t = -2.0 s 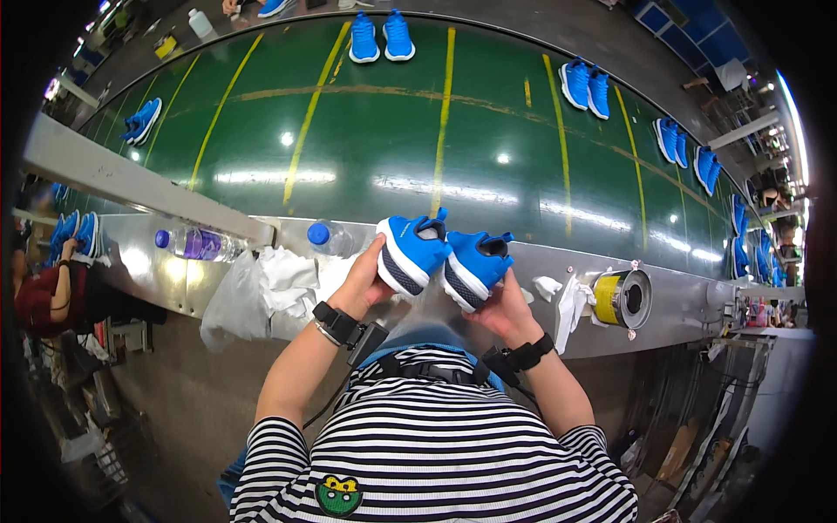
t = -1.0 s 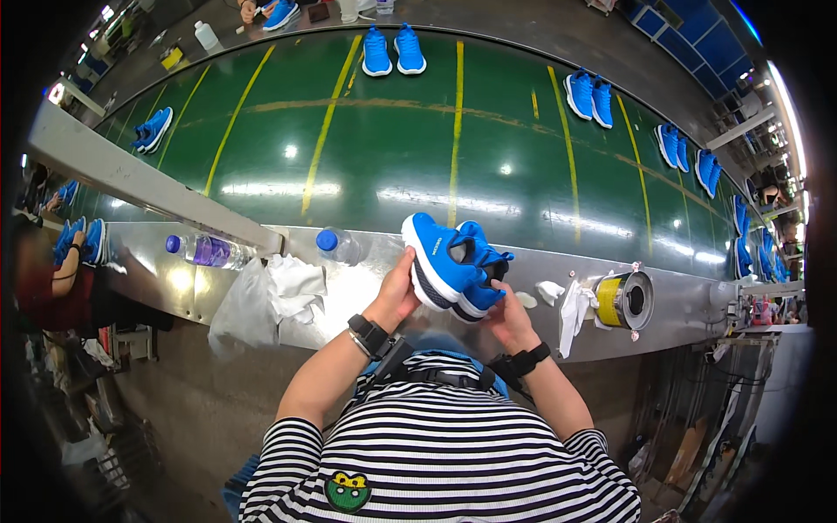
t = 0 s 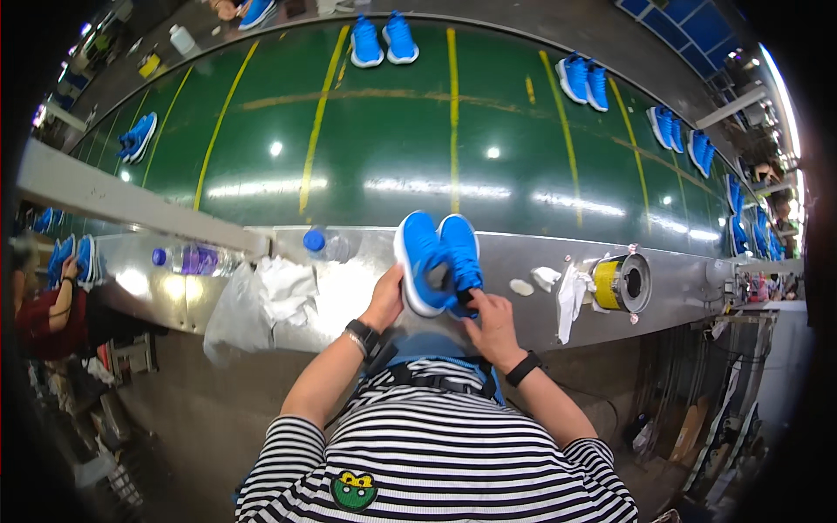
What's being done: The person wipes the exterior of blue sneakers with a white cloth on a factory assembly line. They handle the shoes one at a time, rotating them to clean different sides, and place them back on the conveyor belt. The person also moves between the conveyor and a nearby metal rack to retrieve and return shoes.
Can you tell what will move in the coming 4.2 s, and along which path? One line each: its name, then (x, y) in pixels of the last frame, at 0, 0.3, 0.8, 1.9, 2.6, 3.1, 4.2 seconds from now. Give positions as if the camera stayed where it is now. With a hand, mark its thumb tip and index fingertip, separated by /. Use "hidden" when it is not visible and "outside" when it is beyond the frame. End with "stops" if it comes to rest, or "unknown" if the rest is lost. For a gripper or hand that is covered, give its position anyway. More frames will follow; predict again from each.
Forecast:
blue sneaker (first pair, left shoe): (421, 263) (416, 265) (556, 175) (638, 187) stops
blue sneaker (first pair, right shoe): (462, 261) (460, 262) (592, 171) (657, 198) stops
left hand: (399, 263)/(415, 260) (397, 278)/(403, 272) (426, 291)/(424, 285) (334, 357)/(337, 364) (184, 306)/(186, 294) (157, 168)/(157, 148) (120, 289)/(136, 280)
right hand: (469, 321)/(472, 291) (436, 334)/(430, 308) (573, 217)/(578, 203) (522, 164)/(523, 164) (166, 201)/(200, 130) (148, 196)/(203, 162) (179, 215)/(203, 186)

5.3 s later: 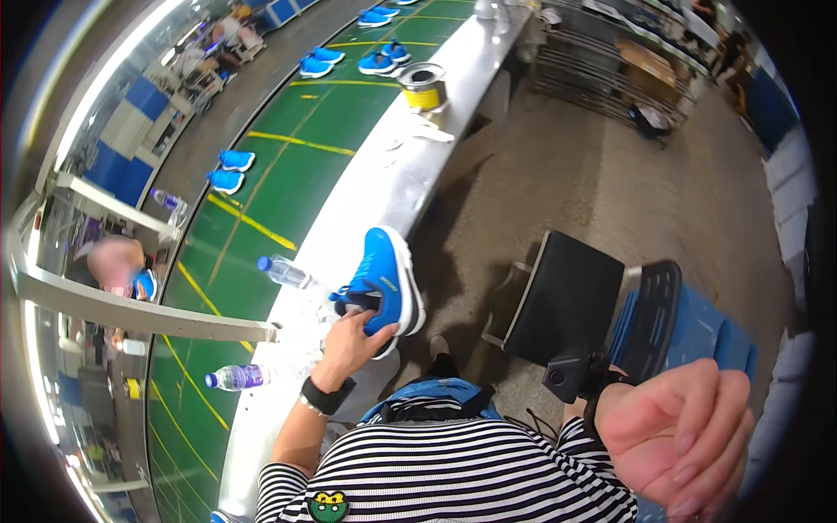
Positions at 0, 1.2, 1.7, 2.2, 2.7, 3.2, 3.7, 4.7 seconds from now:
blue sneaker (second pair, left shoe): (356, 293) (347, 213) (338, 205) (325, 198) (321, 199) (334, 202) (340, 213) (343, 220)
blue sneaker (second pair, right shoe): (390, 282) (344, 157) (333, 154) (325, 142) (322, 140) (328, 131) (324, 161) (325, 158)
left hand: (394, 332)/(373, 320) (375, 246)/(370, 245) (368, 239)/(365, 236) (351, 231)/(334, 232) (352, 239)/(320, 234) (367, 246)/(325, 242) (351, 244)/(346, 250) (338, 252)/(353, 258)
right hand: outside (392, 187)/(388, 195) (393, 180)/(388, 188) (387, 175)/(375, 172) (397, 175)/(372, 163) (389, 199)/(372, 169) (382, 187)/(379, 182) (378, 173)/(384, 193)

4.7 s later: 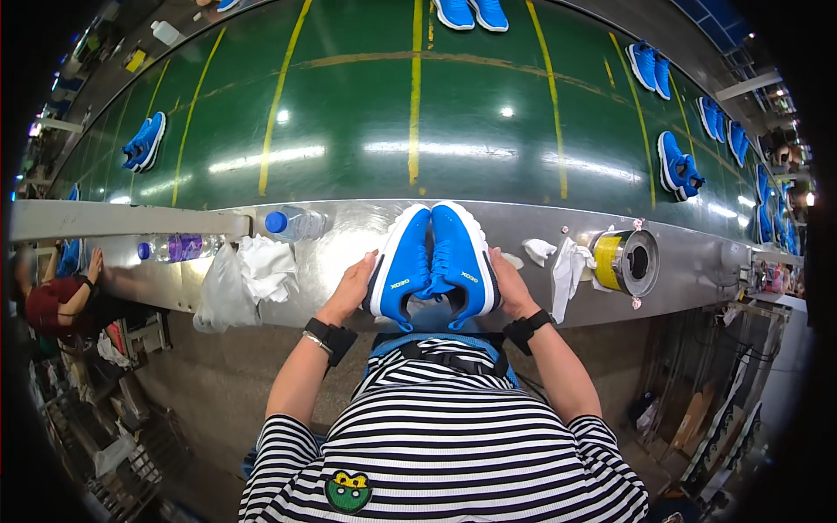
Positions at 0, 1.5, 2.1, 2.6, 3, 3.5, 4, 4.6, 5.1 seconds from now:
blue sneaker (second pair, left shoe): (403, 267) (389, 247) (388, 239) (365, 259) (427, 307) (443, 388) (457, 372) (428, 340) (375, 279)
blue sneaker (second pair, right shoe): (462, 263) (458, 265) (457, 267) (434, 270) stops
small white cloth: (539, 251) (539, 251) (539, 251) (527, 247) (508, 280) (435, 358) (422, 383) (475, 284) (531, 254)
left hand: (371, 254)/(379, 256) (359, 232)/(386, 234) (356, 238)/(372, 229) (330, 256)/(352, 246) (405, 279)/(428, 288) (449, 341)/(459, 350) (455, 338)/(466, 345) (405, 342)/(405, 311) (351, 282)/(372, 275)
right hand: (495, 248)/(475, 251) (503, 248)/(479, 243) (500, 252)/(475, 246) (518, 248)/(525, 236) (515, 275)/(512, 266) (443, 362)/(438, 361) (442, 372)/(436, 374) (472, 271)/(472, 265) (472, 266)/(490, 237)

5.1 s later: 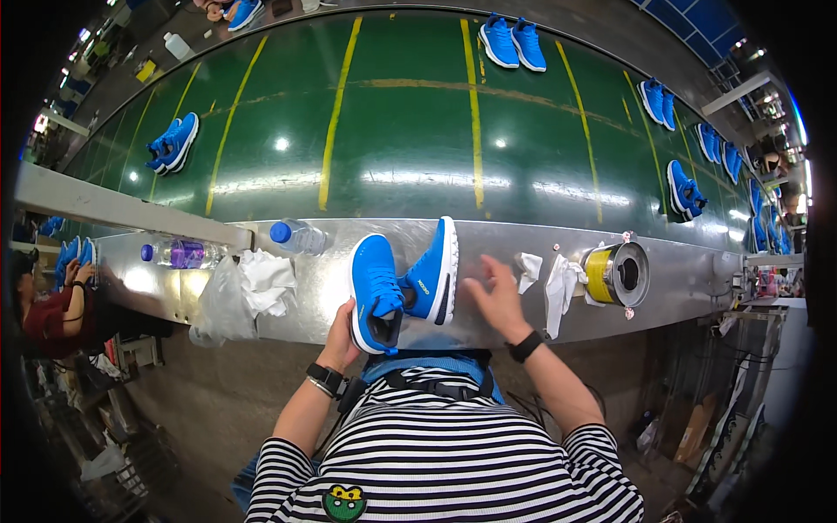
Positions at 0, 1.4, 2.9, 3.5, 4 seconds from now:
blue sneaker (second pair, right shoe): (434, 272) (473, 257) (475, 261) (477, 269) (467, 275)
small white cloth: (527, 271) (465, 254) (475, 284) (529, 270) (529, 270)
left hand: (352, 298)/(372, 292) (455, 296)/(430, 250) (461, 289)/(439, 244) (451, 276)/(440, 267) (442, 285)/(434, 274)
right hand: (470, 283)/(487, 256) (467, 256)/(465, 253) (479, 282)/(479, 281) (490, 302)/(505, 272) (491, 302)/(489, 297)

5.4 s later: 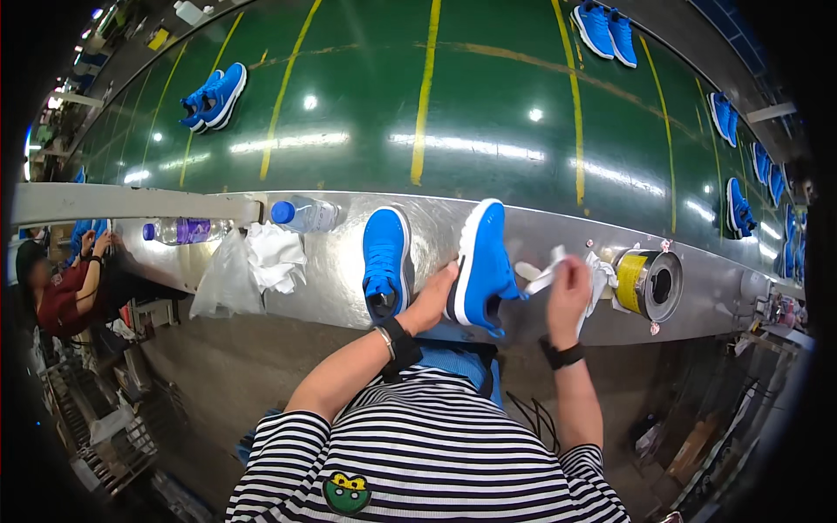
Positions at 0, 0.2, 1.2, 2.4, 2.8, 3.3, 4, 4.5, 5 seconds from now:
blue sneaker (second pair, left shoe): (386, 263) (386, 263) (423, 247) (673, 160) stops
blue sneaker (second pair, right shoe): (481, 265) (478, 248) (473, 243) (694, 179) stops
blue sneaker (third pair, left shoe): (201, 101) (201, 101) (201, 101) (230, 86) (245, 90) (387, 140) (411, 252) (435, 255) (439, 258)
blue sneaker (third pair, right shoe): (225, 97) (225, 97) (225, 97) (259, 90) (269, 87) (445, 159) (471, 268) (495, 276) (510, 274)
small white cloth: (547, 271) (564, 267) stops
left hand: (453, 262)/(469, 261) (447, 259)/(467, 263) (423, 267)/(413, 246) (243, 138)/(239, 119) (268, 113)/(252, 106) (398, 219)/(374, 184) (404, 287)/(394, 263) (419, 284)/(431, 275) (422, 292)/(430, 279)
right hand: (560, 263)/(560, 260) (570, 266)/(576, 254) (451, 307)/(441, 285) (636, 256)/(646, 237) (596, 192)/(601, 179) unknown

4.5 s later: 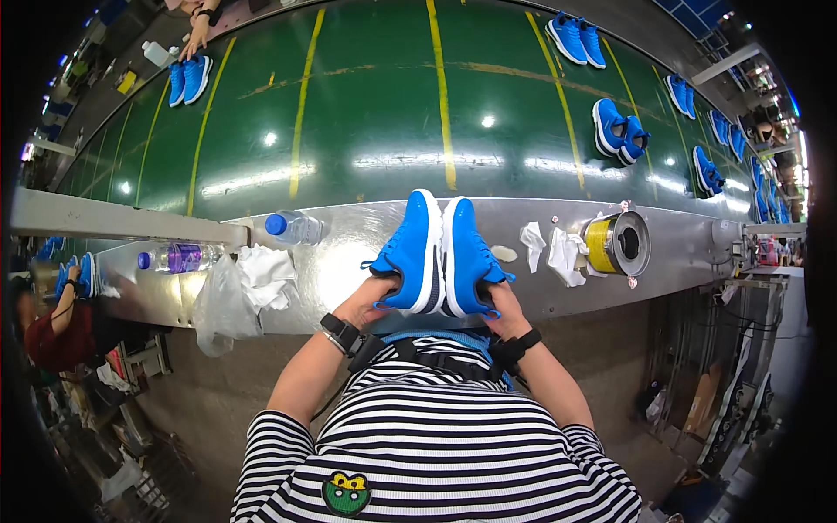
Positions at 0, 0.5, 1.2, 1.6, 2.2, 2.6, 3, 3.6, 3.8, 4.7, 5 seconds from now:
blue sneaker (third pair, left shoe): (412, 252) (416, 255) (367, 261) (381, 256) stops
blue sneaker (third pair, right shoe): (469, 256) (482, 252) (476, 263) (464, 272) (457, 284) (458, 280) (459, 281) (474, 279) (469, 280) (460, 290) (460, 301)
small white cloth: (532, 243) (532, 243) (532, 243) (532, 243) (603, 257) (619, 248) (617, 247) (624, 250) (495, 258) (463, 252) (463, 246)
left hand: (402, 281)/(412, 272) (406, 289)/(411, 276) (349, 289)/(342, 262) (439, 280)/(432, 266) (424, 284)/(429, 286) (428, 281)/(428, 279) (428, 283)/(426, 280) (455, 296)/(443, 279) (454, 301)/(443, 280) (437, 309)/(436, 291) (430, 308)/(433, 295)
right hand: (479, 283)/(472, 270) (492, 276)/(484, 263) (477, 284)/(468, 274) (482, 299)/(475, 285) (609, 247)/(608, 243) (617, 249)/(617, 247) (614, 251)/(612, 249) (614, 252)/(615, 244) (490, 261)/(490, 254) (456, 260)/(457, 256) (448, 253)/(451, 253)

